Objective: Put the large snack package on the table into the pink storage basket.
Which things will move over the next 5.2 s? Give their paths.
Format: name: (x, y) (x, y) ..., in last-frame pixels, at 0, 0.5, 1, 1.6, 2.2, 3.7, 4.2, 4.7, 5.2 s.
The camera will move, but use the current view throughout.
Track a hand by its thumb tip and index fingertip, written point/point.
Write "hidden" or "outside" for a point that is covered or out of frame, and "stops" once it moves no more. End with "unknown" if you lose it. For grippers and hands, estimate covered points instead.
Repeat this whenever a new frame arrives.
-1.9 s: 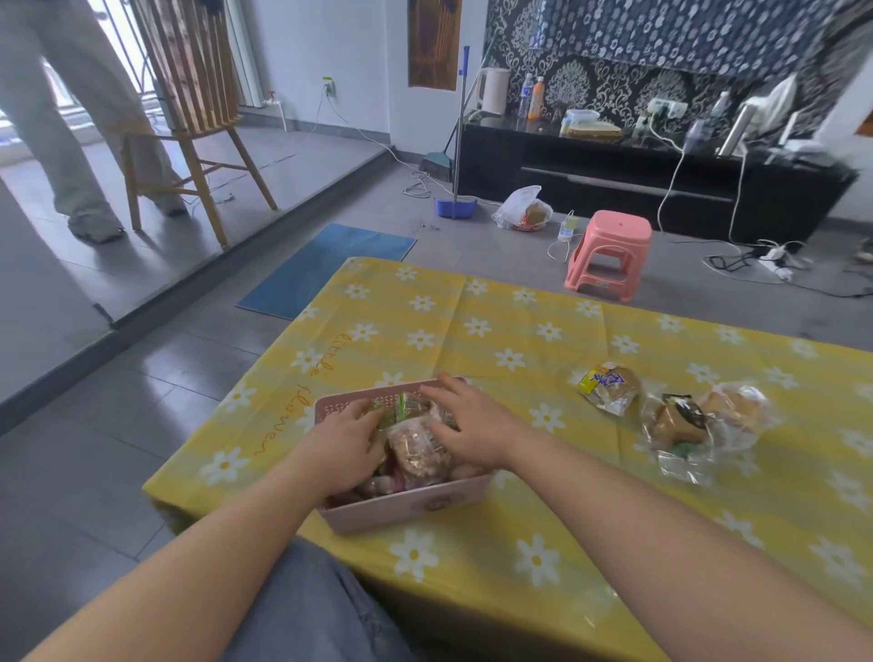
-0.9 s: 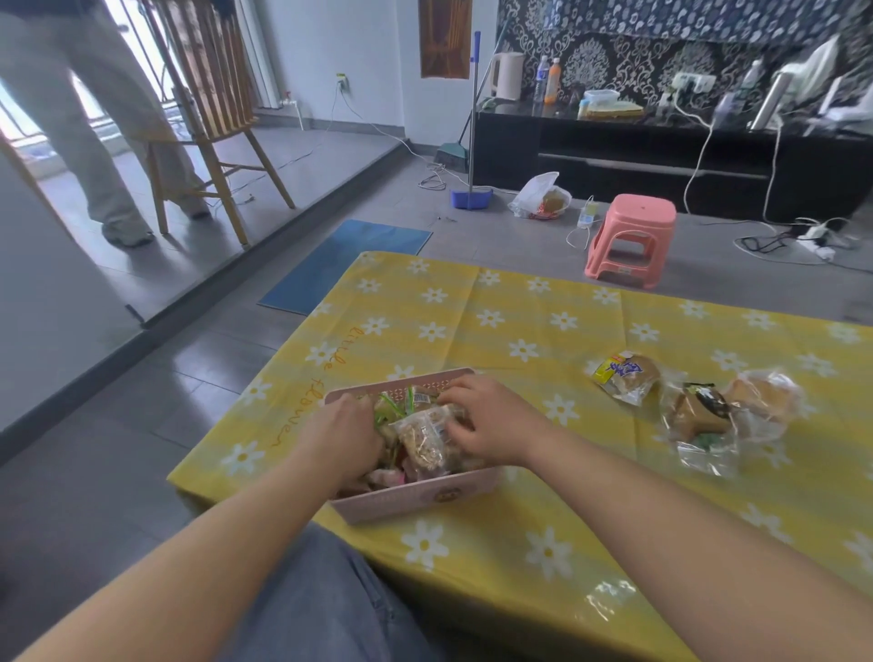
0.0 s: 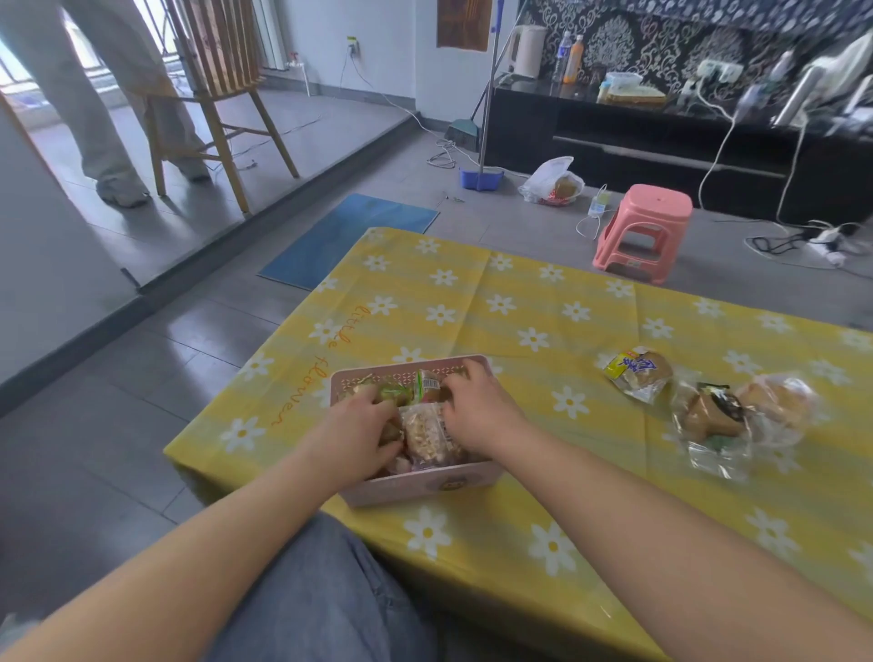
wrapped bun with yellow and blue label: (637, 373) (637, 373) (637, 373) (637, 373) (636, 371) (397, 363) (392, 385) (395, 388) (379, 386)
wrapped brown pastry with black label: (711, 419) (711, 419) (711, 419) (711, 419) (718, 409) (448, 362) (433, 364) (436, 366) (424, 383)
small clear cracker packet with barcode: (426, 433) (419, 429) (429, 423) (448, 433) stops
left hand: (398, 441)/(393, 420) (380, 413)/(392, 399) (404, 417)/(386, 389) (486, 350)/(469, 318) (622, 378)/(618, 347) (406, 367)/(396, 328) (397, 413)/(398, 354) (409, 415)/(391, 352) (426, 401)/(400, 356)
right hand: (450, 399)/(451, 384) (420, 417)/(427, 400) (424, 414)/(433, 392) (563, 349)/(573, 324) (654, 387)/(664, 354) (458, 362)/(455, 309) (426, 381)/(434, 328) (440, 373)/(423, 333) (434, 377)/(414, 353)

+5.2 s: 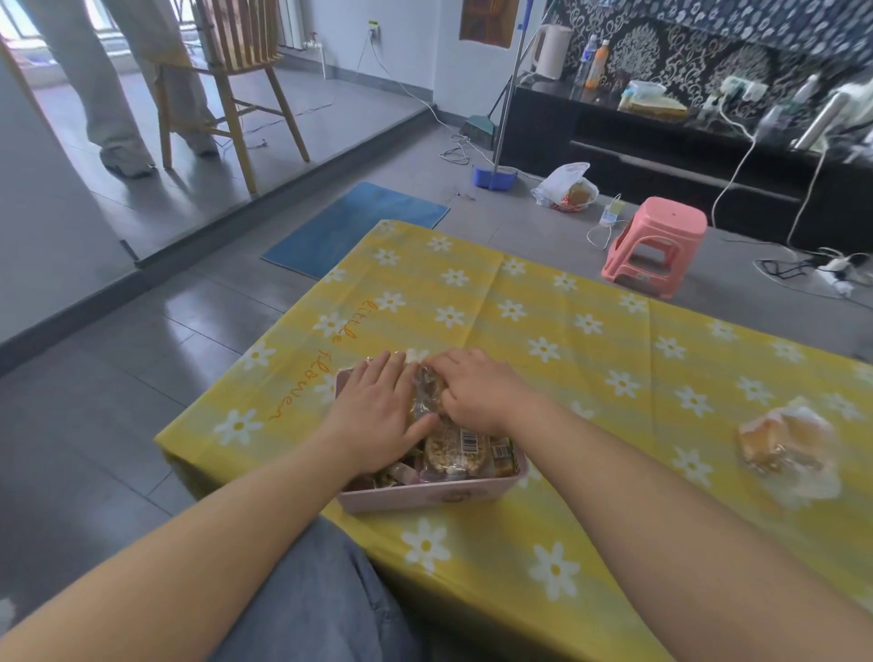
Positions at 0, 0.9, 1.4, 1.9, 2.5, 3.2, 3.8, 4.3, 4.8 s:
wrapped brown pastry with black label: (434, 389) (449, 381) (457, 377) stops
clear bread package with red lettering: (788, 449) (788, 449) (796, 430) (753, 431) (530, 393) (443, 442) (441, 426) (441, 428) (446, 434)
left hand: (437, 410)/(410, 358) (599, 347)/(580, 309) (697, 425)/(678, 389) (682, 432)/(662, 405) (552, 362)/(521, 329) (420, 415)/(419, 388) (439, 490)/(420, 370) (439, 471)/(417, 374) (392, 368)/(341, 367)
right hand: (446, 384)/(425, 357) (648, 363)/(653, 333) (749, 438)/(803, 422) (760, 436)/(775, 413) (553, 411)/(553, 365) (452, 418)/(444, 397) (456, 465)/(446, 377) (451, 474)/(450, 392) (491, 381)/(498, 371)

